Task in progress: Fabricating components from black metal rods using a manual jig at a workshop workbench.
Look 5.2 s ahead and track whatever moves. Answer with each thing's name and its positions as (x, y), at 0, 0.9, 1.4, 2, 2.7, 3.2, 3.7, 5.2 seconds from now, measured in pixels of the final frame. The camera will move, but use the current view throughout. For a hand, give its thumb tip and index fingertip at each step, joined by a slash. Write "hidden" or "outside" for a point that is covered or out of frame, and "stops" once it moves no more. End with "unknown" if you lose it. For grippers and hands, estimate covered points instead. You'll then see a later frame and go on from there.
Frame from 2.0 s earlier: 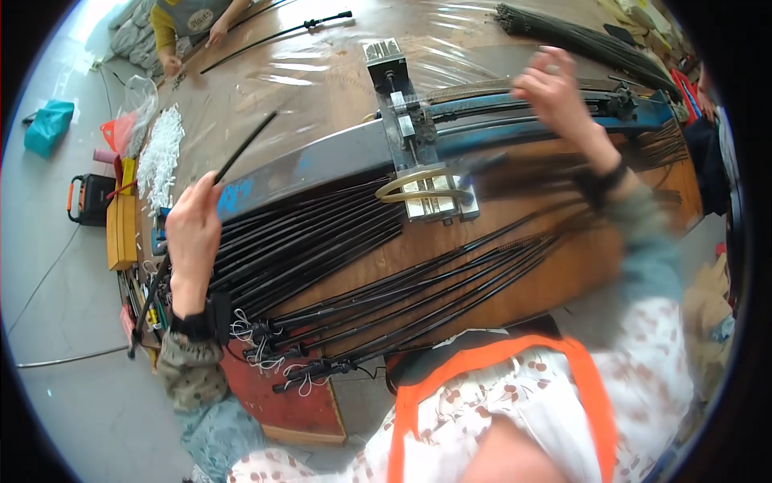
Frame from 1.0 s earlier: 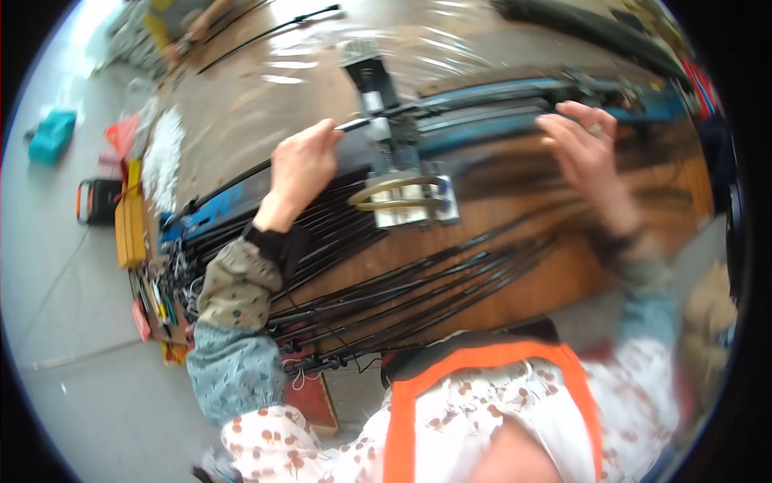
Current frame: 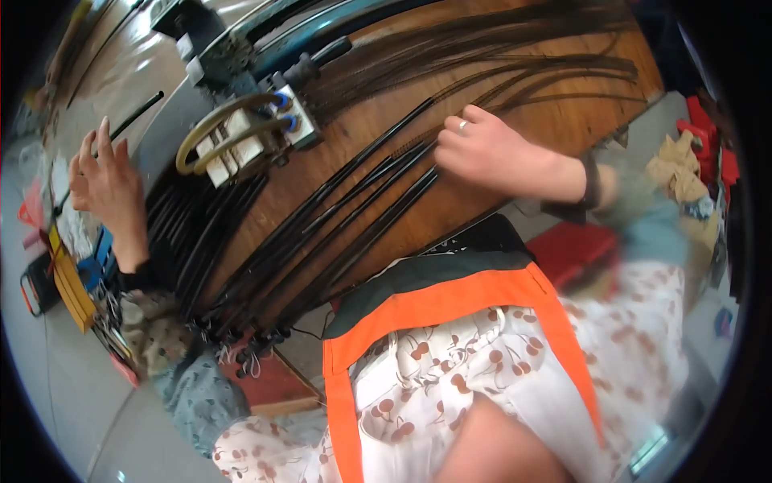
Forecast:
black metal rod with spring: (90, 163) (106, 128) stops
black metal rod with spring: (350, 235) (244, 137) (192, 135) (43, 214) (93, 259) (143, 155) (145, 154) hidden
left hand: (115, 140)/(111, 129) (240, 174)/(251, 129) (177, 149)/(195, 99) (21, 255)/(10, 242) (68, 285)/(58, 275) (159, 108)/(148, 125) (167, 103)/(164, 113) (352, 231)/(348, 187)
right hand: (463, 164)/(460, 161) (398, 79)/(414, 63) (415, 53)/(419, 13) outside/(250, 1) (191, 34)/(184, 30) outside outside (417, 111)/(412, 101)

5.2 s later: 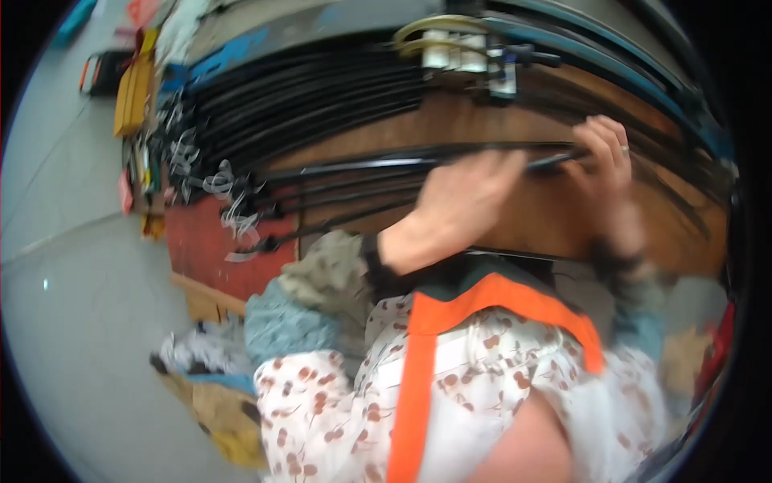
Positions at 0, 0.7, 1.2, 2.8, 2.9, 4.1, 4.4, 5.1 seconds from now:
black metal rod with spring: (422, 163) (370, 49) (175, 13) (309, 19) (314, 14) (312, 34) (303, 7) outside
left hand: (487, 185)/(506, 156) (460, 47)/(505, 38) outside (335, 8)/(333, 1) outside (393, 1)/(380, 6) outside (462, 154)/(484, 131)
right hand: (570, 144)/(576, 136) (582, 103)/(596, 79) outside (663, 71)/(662, 66) (667, 75)/(666, 70) (551, 93)/(551, 73) (552, 101)/(555, 86) (617, 140)/(605, 124)

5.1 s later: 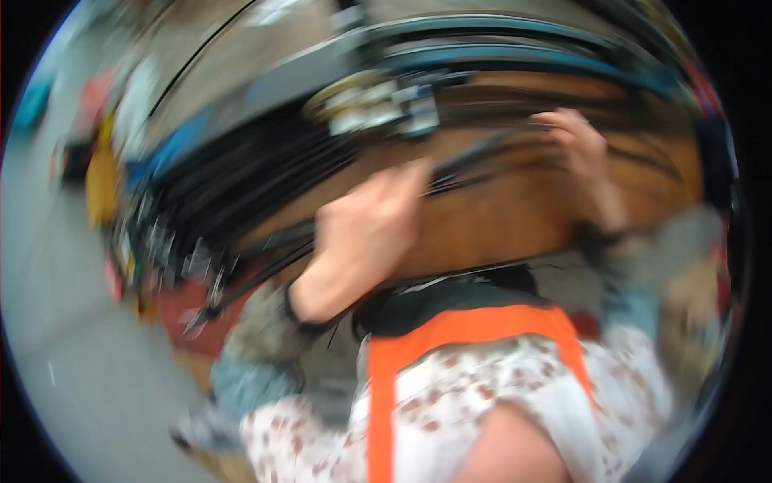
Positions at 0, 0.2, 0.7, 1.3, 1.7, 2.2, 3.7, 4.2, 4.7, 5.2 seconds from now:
black metal rod with spring: (362, 211) (314, 145) (277, 103) (252, 113) (104, 98) (141, 156) (252, 92) (253, 92) (184, 71) (194, 57)
black metal rod with spring: hidden hidden hidden hidden hidden hidden hidden hidden (366, 207) (339, 144)
left hand: (401, 194)/(416, 168) (369, 136)/(399, 101) (314, 88)/(353, 51) (279, 103)/(309, 60) (120, 70)/(119, 54) (119, 154)/(114, 143) (311, 46)/(304, 52) (306, 49)/(297, 57) (242, 68)/(244, 57) (359, 147)/(388, 108)
right hand: (550, 135)/(537, 123) (527, 110)/(537, 105) (516, 94)/(530, 91) (518, 89)/(529, 58) (545, 53)/(540, 39) (310, 22)/(308, 18) (553, 57)/(542, 37) (472, 100)/(467, 80) (493, 192)/(497, 187) (546, 105)/(531, 97)

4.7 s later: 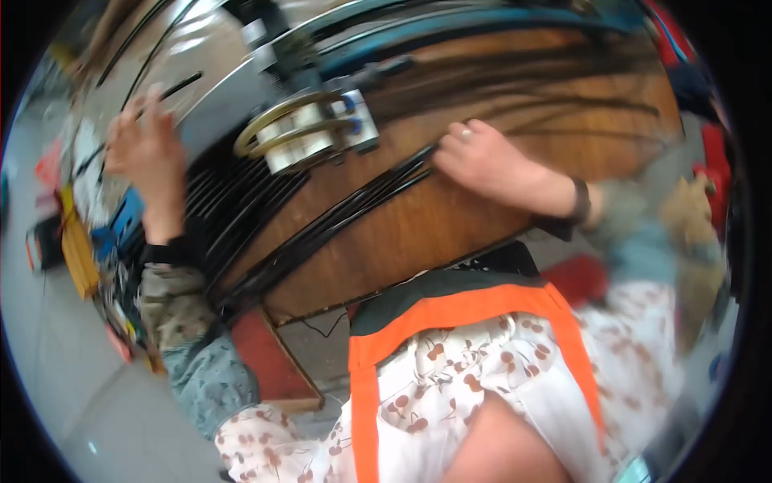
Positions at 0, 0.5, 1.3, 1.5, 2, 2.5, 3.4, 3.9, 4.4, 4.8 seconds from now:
black metal rod with spring: (127, 127) (132, 110) (141, 84) stops
black metal rod with spring: (338, 217) (285, 183) (221, 105) (70, 150) (94, 217) (111, 198) (175, 128) (182, 122) (167, 127) hidden
left hand: (178, 119)/(177, 108) (313, 171)/(330, 126) (246, 73)/(274, 29) (69, 125)/(64, 104) (71, 239)/(60, 225) (82, 218)/(72, 201) (230, 58)/(228, 64) (221, 63)/(214, 73) (217, 60)/(209, 65) (254, 161)/(250, 141)
right hand: (459, 170)/(461, 165) (494, 75)/(476, 70) (424, 34)/outside outside (179, 2)/(185, 7) (244, 36)/(236, 32) outside (466, 36)/(455, 17) (399, 65)/(388, 46) (439, 136)/(443, 122)

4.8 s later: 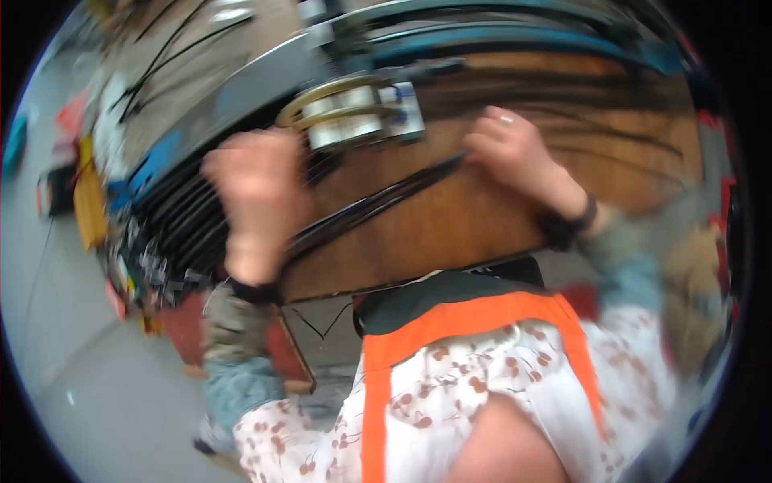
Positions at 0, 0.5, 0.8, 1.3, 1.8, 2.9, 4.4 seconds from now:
black metal rod with spring: (350, 217) (376, 125) (389, 185) (324, 216) (339, 209) hidden (172, 117)
left hand: (295, 153)/(294, 134) (380, 155)/(413, 103) (424, 172)/(447, 145) (450, 179)/(459, 135) (492, 154)/(491, 144) unknown
right hand: (473, 156)/(479, 145) (556, 104)/(560, 96) (550, 122)/(551, 115) (569, 128)/(563, 104) (581, 97)/(570, 66) outside outside

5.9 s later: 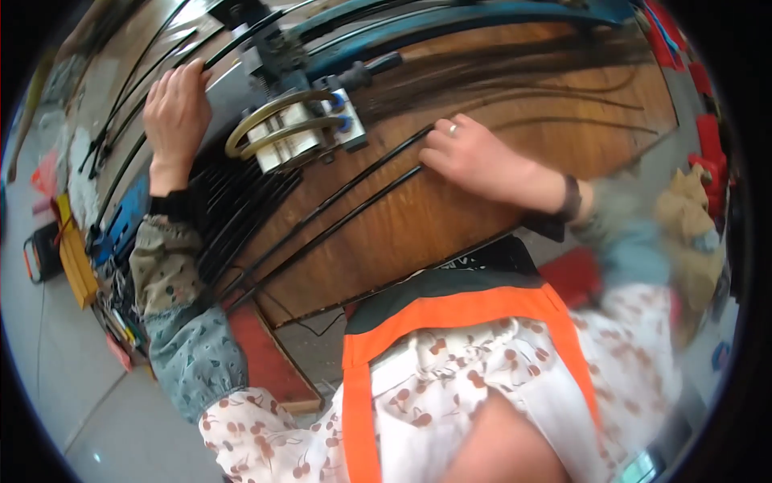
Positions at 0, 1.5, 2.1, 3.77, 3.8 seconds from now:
black metal rod with spring: (326, 205) (282, 202) (277, 213) (116, 210) (121, 214)
left hand: (208, 67)/(205, 63) (323, 205)/(333, 178) (314, 216)/(311, 209) (82, 245)/(68, 226) (90, 251)/(77, 233)
right hand: (447, 165)/(447, 155) (455, 126)/(465, 122) (433, 150)/(435, 142) (237, 30)/(239, 29) (233, 34)/(237, 32)

